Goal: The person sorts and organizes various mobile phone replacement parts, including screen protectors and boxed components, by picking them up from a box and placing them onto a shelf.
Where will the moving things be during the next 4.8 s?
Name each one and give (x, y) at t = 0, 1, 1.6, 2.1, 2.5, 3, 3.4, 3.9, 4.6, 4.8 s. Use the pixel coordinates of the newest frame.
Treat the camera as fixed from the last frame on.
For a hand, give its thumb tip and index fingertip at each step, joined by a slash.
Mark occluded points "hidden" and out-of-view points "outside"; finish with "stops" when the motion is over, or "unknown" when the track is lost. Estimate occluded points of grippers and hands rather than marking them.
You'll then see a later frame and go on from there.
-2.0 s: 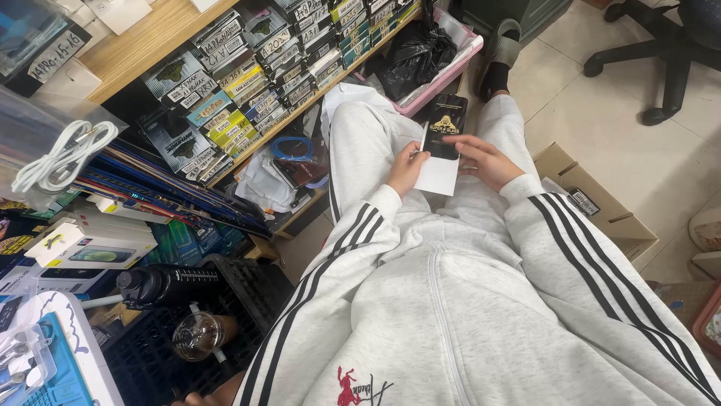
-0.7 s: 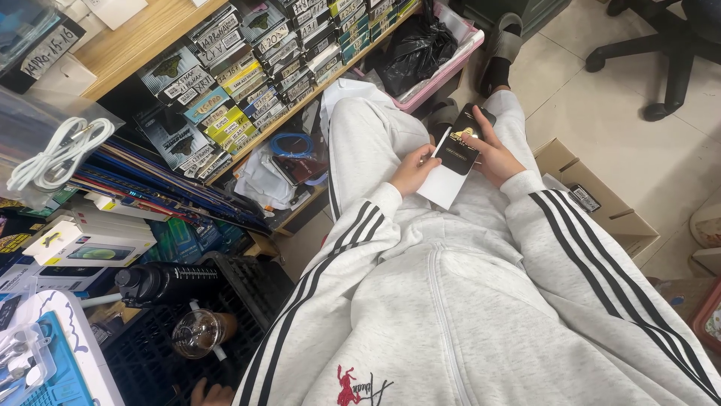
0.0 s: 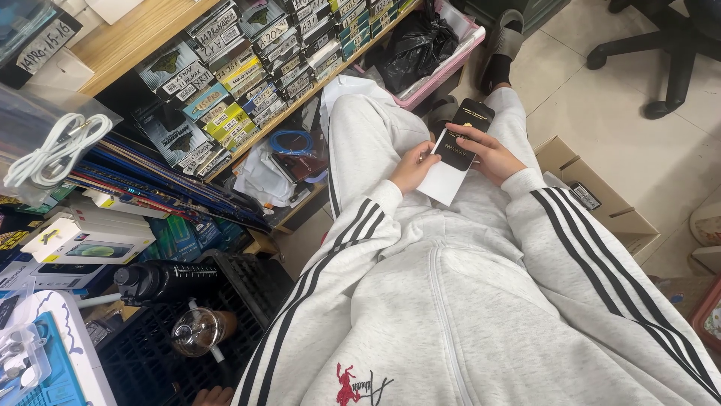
black screen protector with gold logo: (463, 135) (464, 134) (464, 134) (465, 136) (464, 137) (464, 136) (465, 136) (457, 121) (455, 118) (452, 114)
white protective sleeve: (446, 173) (446, 174) (446, 175) (447, 174) (447, 174) (447, 174) (447, 174) (439, 167) (441, 162) (438, 160)
left hand: (439, 156)/(441, 156) (440, 156)/(441, 155) (440, 155)/(441, 156) (441, 154)/(442, 156) (441, 156)/(442, 157) (442, 156)/(441, 158) (442, 154)/(443, 156) (433, 145)/(438, 145) (433, 143)/(435, 143) (430, 142)/(434, 141)
right hand: (458, 141)/(449, 124) (455, 141)/(449, 126) (455, 143)/(449, 127) (454, 144)/(447, 128) (455, 143)/(447, 129) (454, 142)/(445, 128) (455, 142)/(446, 127) (445, 157)/(433, 142) (452, 140)/(444, 120) (448, 150)/(433, 139)

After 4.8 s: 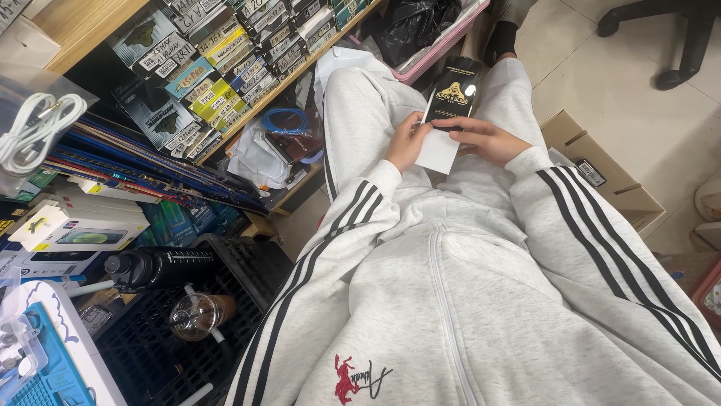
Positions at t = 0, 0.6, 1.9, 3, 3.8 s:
black screen protector with gold logo: (454, 94) (466, 102) (470, 110) (459, 99) (459, 97)
right hand: (449, 133)/(434, 121) (459, 121)/(456, 94) (477, 103)/(483, 73) (461, 114)/(454, 94) (473, 109)/(469, 98)

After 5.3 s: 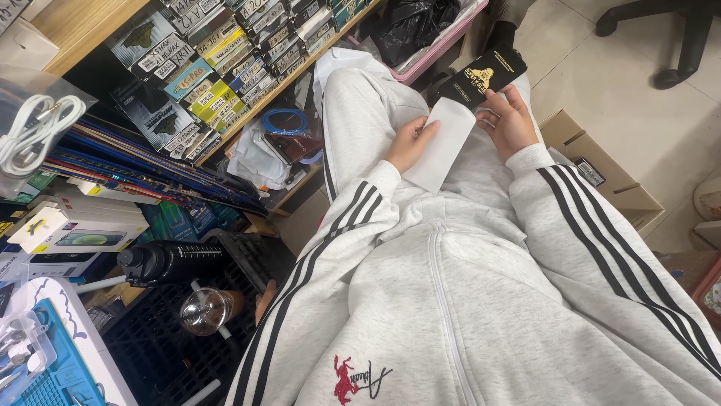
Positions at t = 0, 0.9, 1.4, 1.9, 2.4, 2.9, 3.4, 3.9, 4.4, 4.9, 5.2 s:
black screen protector with gold logo: (482, 79) (481, 78) (476, 83) (471, 88) (468, 89) (465, 92) (464, 93) (457, 98) stops
right hand: (489, 89)/(490, 86) (488, 94)/(489, 88) (487, 98)/(487, 92) (479, 103)/(479, 98) (477, 104)/(476, 100) (477, 102)/(475, 98) (477, 102)/(476, 97) (467, 108)/(467, 108) stops

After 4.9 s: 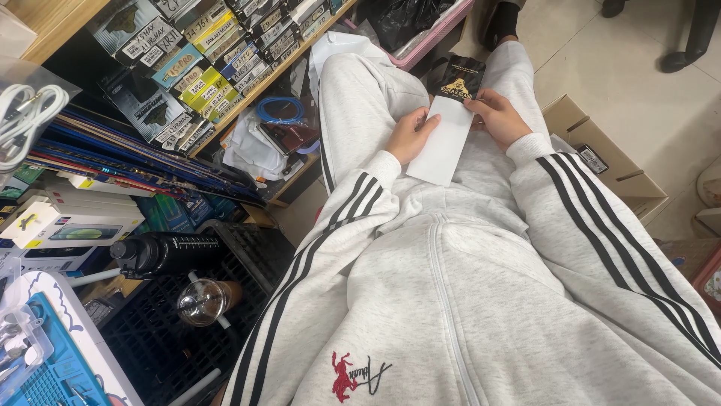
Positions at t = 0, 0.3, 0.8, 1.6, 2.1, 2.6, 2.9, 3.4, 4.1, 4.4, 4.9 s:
black screen protector with gold logo: (456, 89) (457, 90) (457, 88) (462, 91) (459, 96) (437, 132) (438, 132) (439, 137) (453, 126) (465, 115) (473, 111)
white protective sleeve: (439, 140) (440, 140) (440, 140) (438, 141) (437, 141) (435, 138) (436, 137) (436, 141) (452, 131) (465, 118) (473, 113)
left hand: (438, 116)/(437, 125) (438, 117)/(437, 126) (438, 117)/(437, 125) (439, 123)/(439, 124) (436, 121)/(435, 124) (436, 115)/(434, 122) (436, 115)/(434, 122) (443, 122)/(437, 121) (459, 111)/(447, 113) (467, 106)/(462, 112) (474, 103)/(467, 109)
right hand: (467, 99)/(466, 102) (467, 100)/(466, 104) (467, 100)/(466, 102) (477, 99)/(500, 66) (487, 94)/(493, 73) (473, 98)/(466, 93) (477, 95)/(466, 92) (594, 118)/(590, 111) (543, 176)/(545, 174) (526, 178)/(546, 173) (523, 185)/(536, 179)

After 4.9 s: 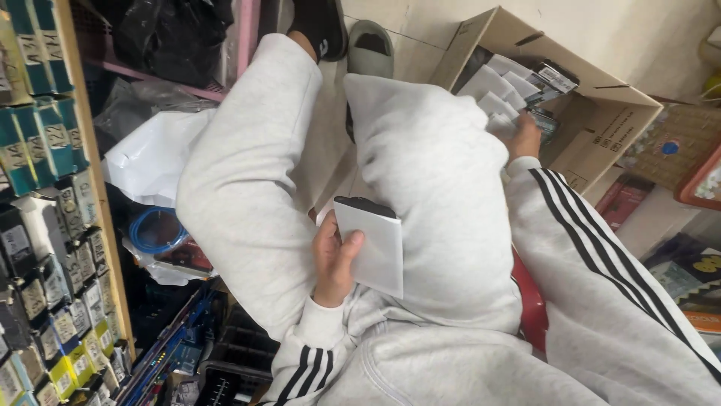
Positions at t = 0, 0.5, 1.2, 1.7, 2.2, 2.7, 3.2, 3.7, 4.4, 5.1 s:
black screen protector with gold logo: (370, 242) (405, 236) (387, 260) (380, 267) (290, 199) hidden hidden hidden hidden hidden
white protective sleeve: (370, 247) (404, 242) (386, 266) (380, 273) (293, 207) (290, 178) (345, 198) hidden hidden hidden
stack of white sleeved screen protectors: (499, 92) (534, 80) hidden hidden (687, 16) (217, 93) (285, 118) (228, 150) (222, 163) (173, 120)
left hand: (366, 231)/(361, 228) (397, 229)/(396, 219) (374, 254)/(380, 231) (366, 256)/(373, 236) (248, 182)/(293, 129) (200, 72)/(244, 49) (281, 115)/(314, 108) (318, 124)/(324, 69) (240, 87)/(284, 59) (92, 107)/(132, 50)
right hand: (495, 135)/(513, 118) (502, 127)/(506, 111) (500, 121)/(511, 102) (549, 126)/(554, 118) (686, 63)/outside (292, 48)/outside (273, 67)/outside (208, 67)/outside (171, 40)/(142, 26) outside

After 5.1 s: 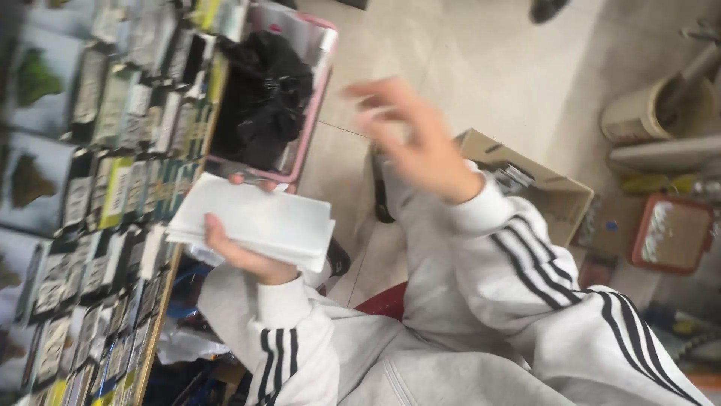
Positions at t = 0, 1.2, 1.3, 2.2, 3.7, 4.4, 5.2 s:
stack of white sleeved screen protectors: (255, 221) (265, 208) (264, 212) (263, 242) (244, 223) (234, 228) (237, 223)
small black labeled screen protector box: (509, 180) (500, 157) (505, 142) (332, 173) (289, 232) (280, 242) (277, 249)
left hand: (200, 219)/(218, 177) (210, 194)/(239, 162) (226, 204)/(218, 166) (192, 227)/(228, 190) (193, 211)/(160, 201) (188, 217)/(149, 210) (209, 208)/(148, 206)
right hand: (360, 121)/(348, 84) (501, 167)/(510, 160) (513, 153)/(522, 148) (341, 187)/(313, 106) (327, 241)/(292, 179) (321, 245)/(283, 191) (322, 252)/(279, 198)

